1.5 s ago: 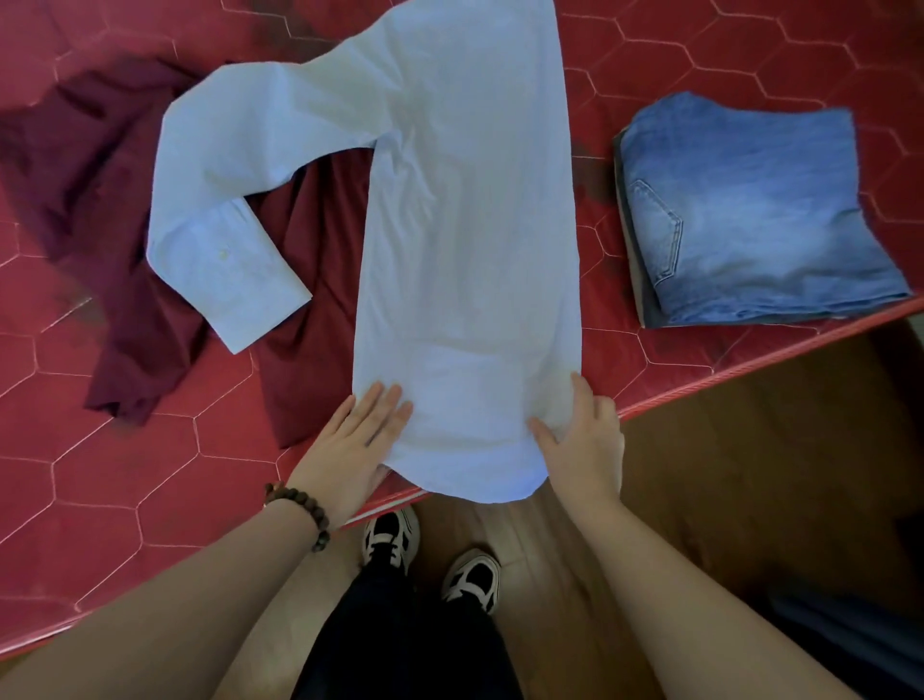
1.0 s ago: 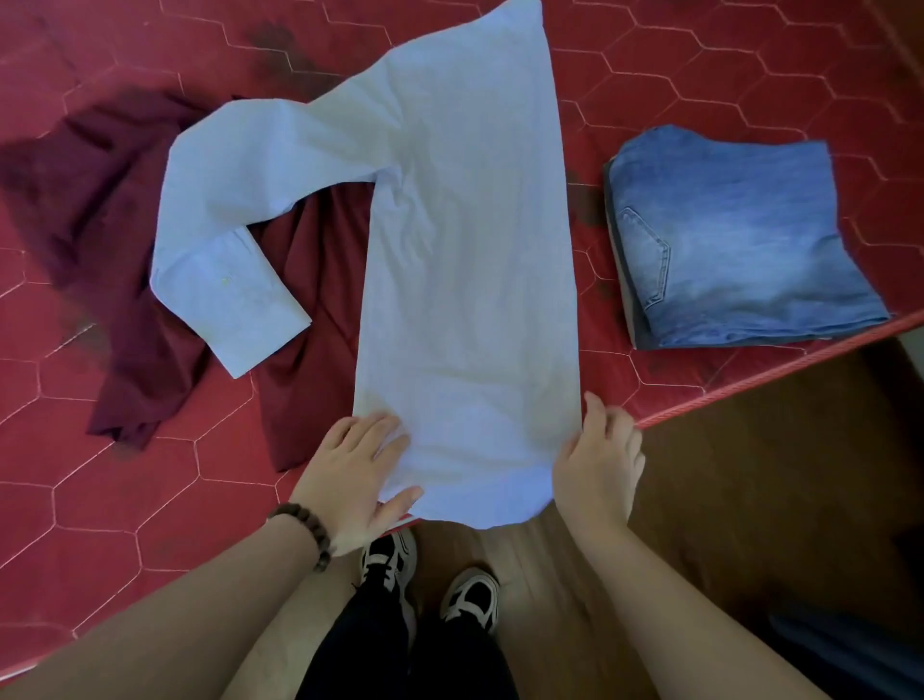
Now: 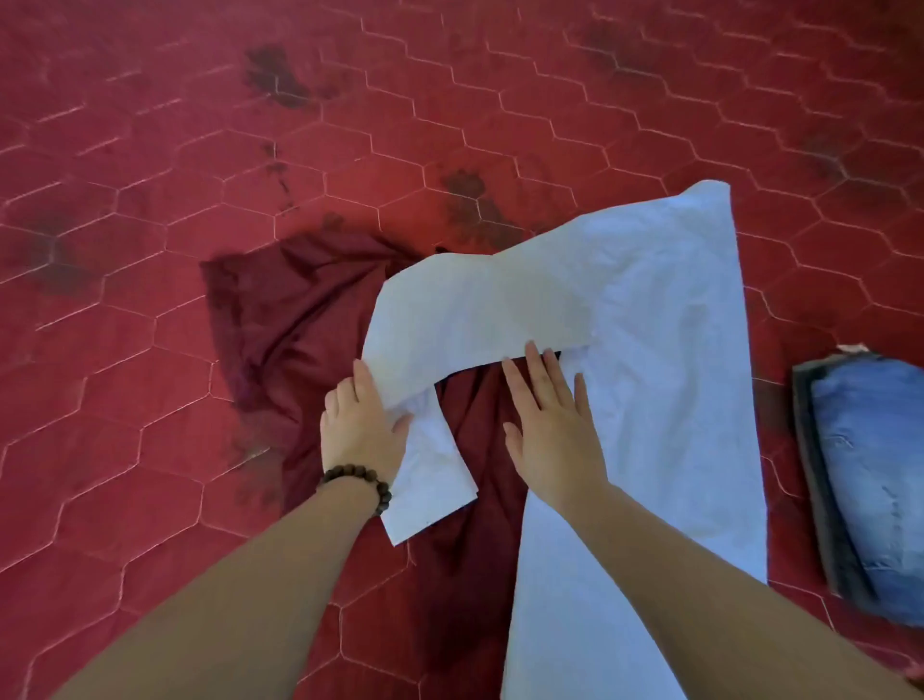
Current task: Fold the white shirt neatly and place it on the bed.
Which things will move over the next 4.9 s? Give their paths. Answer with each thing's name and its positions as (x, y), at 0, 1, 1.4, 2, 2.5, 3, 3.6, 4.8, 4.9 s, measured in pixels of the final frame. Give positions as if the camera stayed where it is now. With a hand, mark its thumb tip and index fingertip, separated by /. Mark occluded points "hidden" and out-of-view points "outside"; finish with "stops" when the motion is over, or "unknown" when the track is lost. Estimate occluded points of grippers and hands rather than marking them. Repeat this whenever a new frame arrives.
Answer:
white shirt: (635, 404) (581, 305) (577, 316) (557, 312) (581, 314) (549, 328) (502, 306) (399, 315) (442, 305)
left hand: (406, 414)/(355, 366) (234, 305)/(281, 264) (243, 373)/(262, 315) (375, 345)/(365, 328) (423, 345)/(398, 303) (339, 301)/(311, 326) (241, 365)/(195, 338) (97, 413)/(87, 323) (136, 378)/(55, 299)
right hand: (512, 425)/(512, 362) (454, 310)/(432, 274) (440, 355)/(414, 300) (457, 313)/(447, 289) (496, 286)/(495, 261) (503, 241)/(540, 239) (325, 356)/(327, 314) (161, 378)/(139, 326) (180, 331)/(153, 285)

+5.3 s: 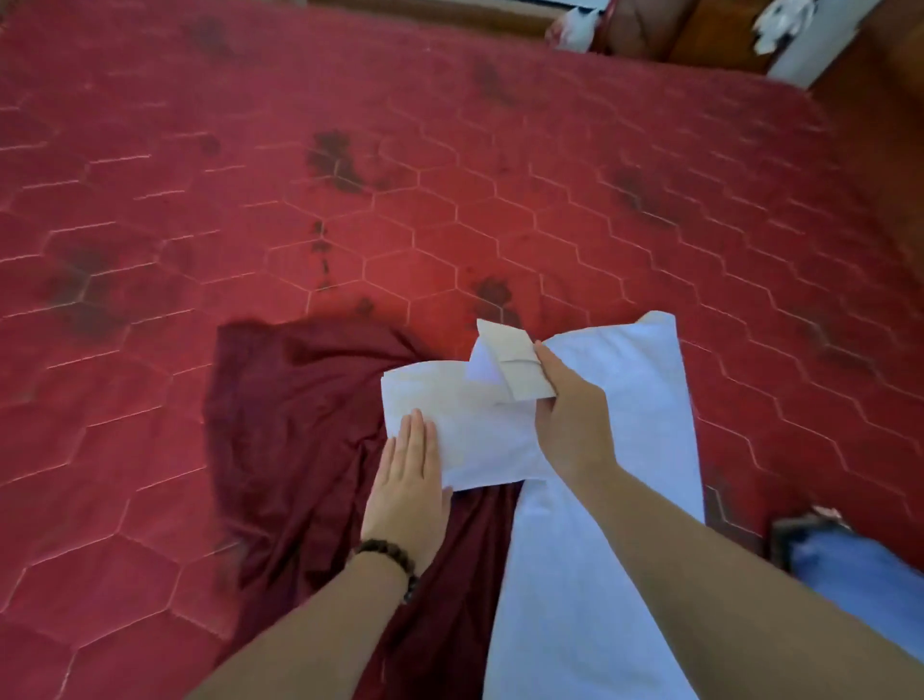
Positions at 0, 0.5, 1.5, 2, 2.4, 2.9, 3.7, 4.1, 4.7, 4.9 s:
white shirt: (577, 520) (631, 464) (630, 460) (629, 465) (626, 460) (617, 452) (613, 432) (629, 429) (630, 432) (680, 432)
left hand: (443, 488)/(422, 426) (549, 455)/(549, 406) (574, 458)/(615, 410) (557, 462)/(595, 423) (556, 382)/(523, 350) (561, 340)/(535, 313) (688, 447)/(675, 410) (737, 434)/(741, 411) (762, 456)/(764, 428) (850, 426)/(814, 427)
right hand: (548, 382)/(533, 340) (804, 389)/(796, 363) (685, 410)/(705, 409) (724, 429)/(752, 444) (677, 398)/(700, 395) (673, 379)/(698, 374) (809, 469)/(797, 427) (851, 466)/(848, 447) (841, 452)/(852, 464) (836, 435)/(844, 440)

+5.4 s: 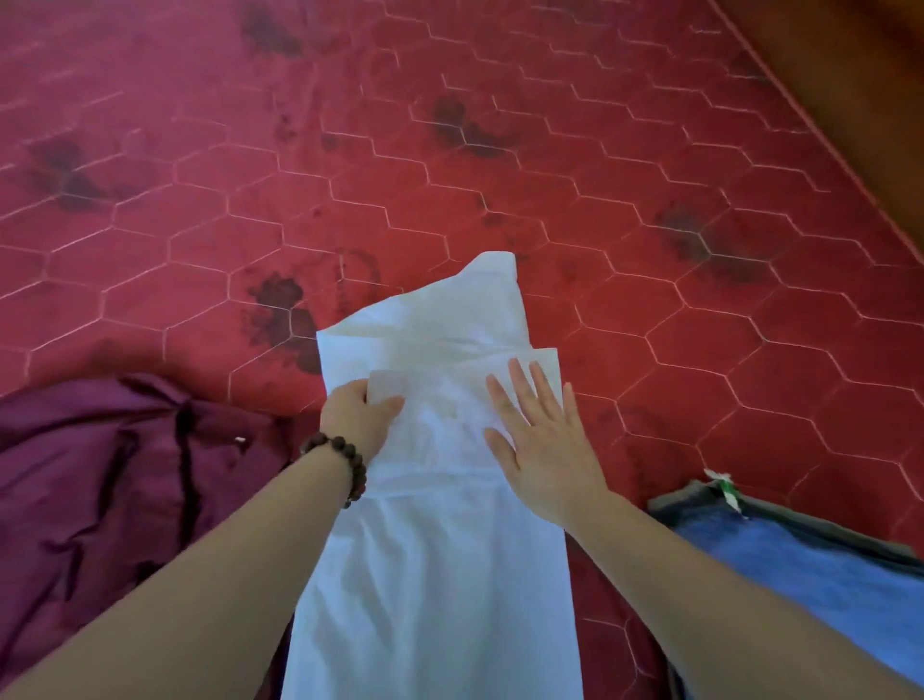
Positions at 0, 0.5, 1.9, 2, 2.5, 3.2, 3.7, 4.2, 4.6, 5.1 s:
white shirt: (440, 476) (422, 479) (428, 631) (424, 635) (420, 658) (436, 518) (432, 505) (431, 529) (435, 502) (436, 507)
left hand: (399, 394)/(397, 396) (326, 413)/(315, 374) outside outside outside (349, 579)/(329, 593) (300, 631)/(280, 682) (285, 670)/(286, 650) (407, 630)/(403, 555) (375, 549)/(363, 519)
right hand: (492, 424)/(494, 369) (458, 434)/(460, 391) outside outside outside (539, 589)/(532, 589) (557, 635)/(579, 689) (571, 661)/(590, 633) (451, 637)/(444, 576) (489, 536)/(498, 489)

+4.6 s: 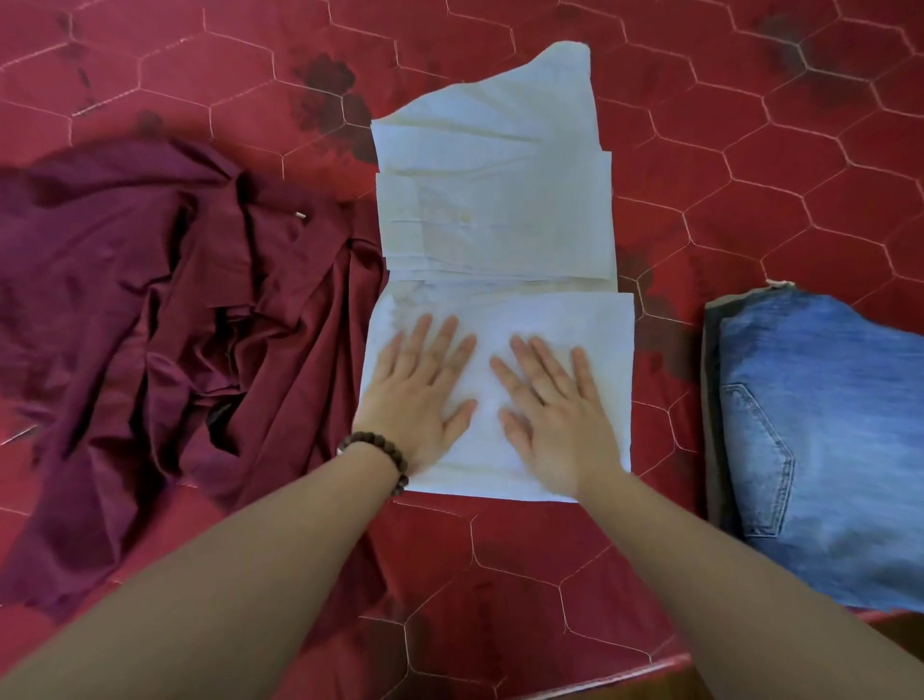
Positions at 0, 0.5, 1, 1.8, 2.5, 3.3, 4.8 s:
white shirt: (498, 289) (498, 295) (495, 287) (500, 286) (500, 290) (510, 158) (503, 165)
left hand: (467, 398)/(463, 340) (437, 329)/(425, 304) (447, 326)/(460, 295) (438, 417)/(441, 353) (375, 417)/(418, 361) (397, 119)/(411, 138) (402, 238)/(390, 244)
right hand: (507, 408)/(502, 360) (549, 323)/(559, 285) (526, 313)/(536, 279) (530, 426)/(530, 377) (653, 452)/(572, 391) (660, 138)/(630, 188) (615, 234)/(614, 253)

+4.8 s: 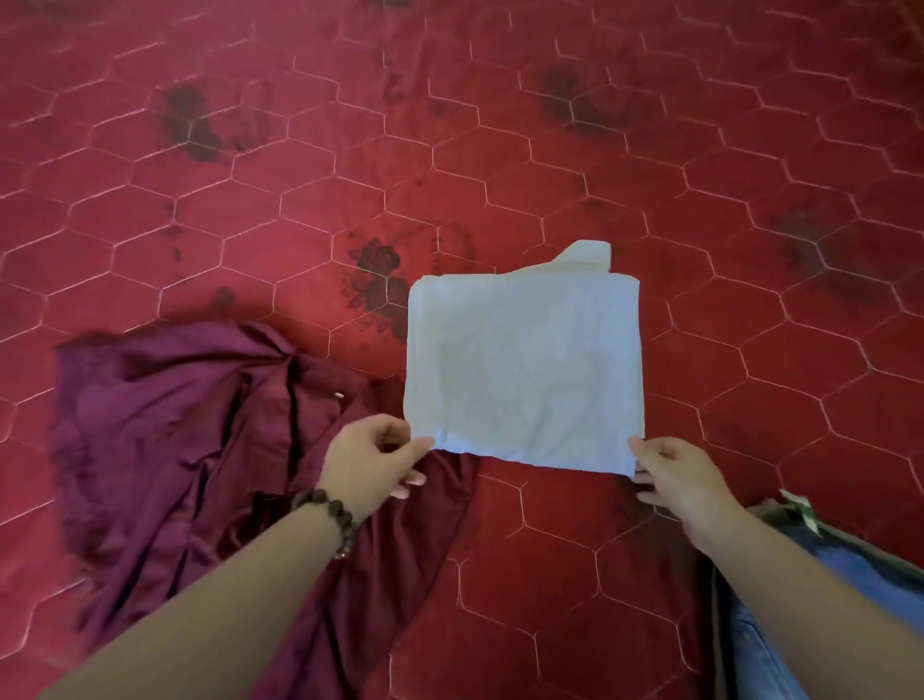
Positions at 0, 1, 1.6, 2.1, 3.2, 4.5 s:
white shirt: (524, 368) (543, 380) (540, 386) (540, 378) (530, 373) (621, 379)
left hand: (425, 440)/(414, 442) (464, 479)/(462, 481) (444, 341)/(432, 360) (459, 340)/(452, 319) (506, 353)/(485, 311) (600, 446)/(585, 411)
right hand: (628, 434)/(628, 449) (660, 437)/(658, 449) (616, 326)/(626, 319) (629, 302)/(628, 312) (551, 328)/(555, 290) (627, 392)/(627, 352)

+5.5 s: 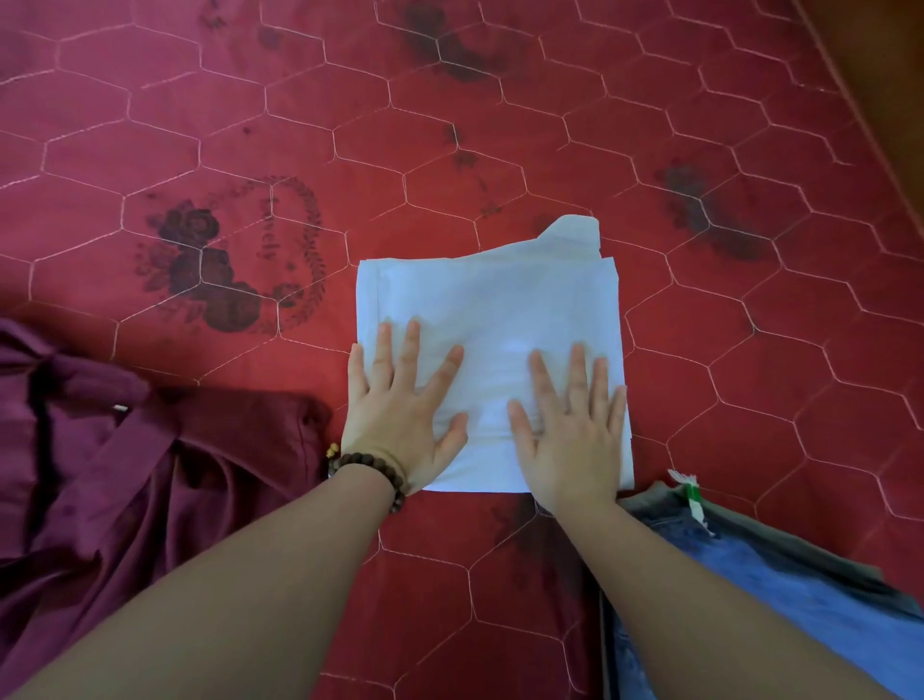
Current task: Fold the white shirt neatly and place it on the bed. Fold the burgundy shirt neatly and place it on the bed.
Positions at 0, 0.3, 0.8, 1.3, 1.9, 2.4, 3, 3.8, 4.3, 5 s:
burgundy shirt: (115, 483) (115, 483) (115, 483) (98, 539) outside hidden hidden hidden hidden hidden
left hand: (462, 411)/(451, 348) (433, 438)/(435, 374) (109, 606)/(41, 506) outside unknown
right hand: (517, 404)/(543, 354) (518, 404)/(541, 356) (227, 534)/(275, 449) (115, 458)/(171, 425) unknown

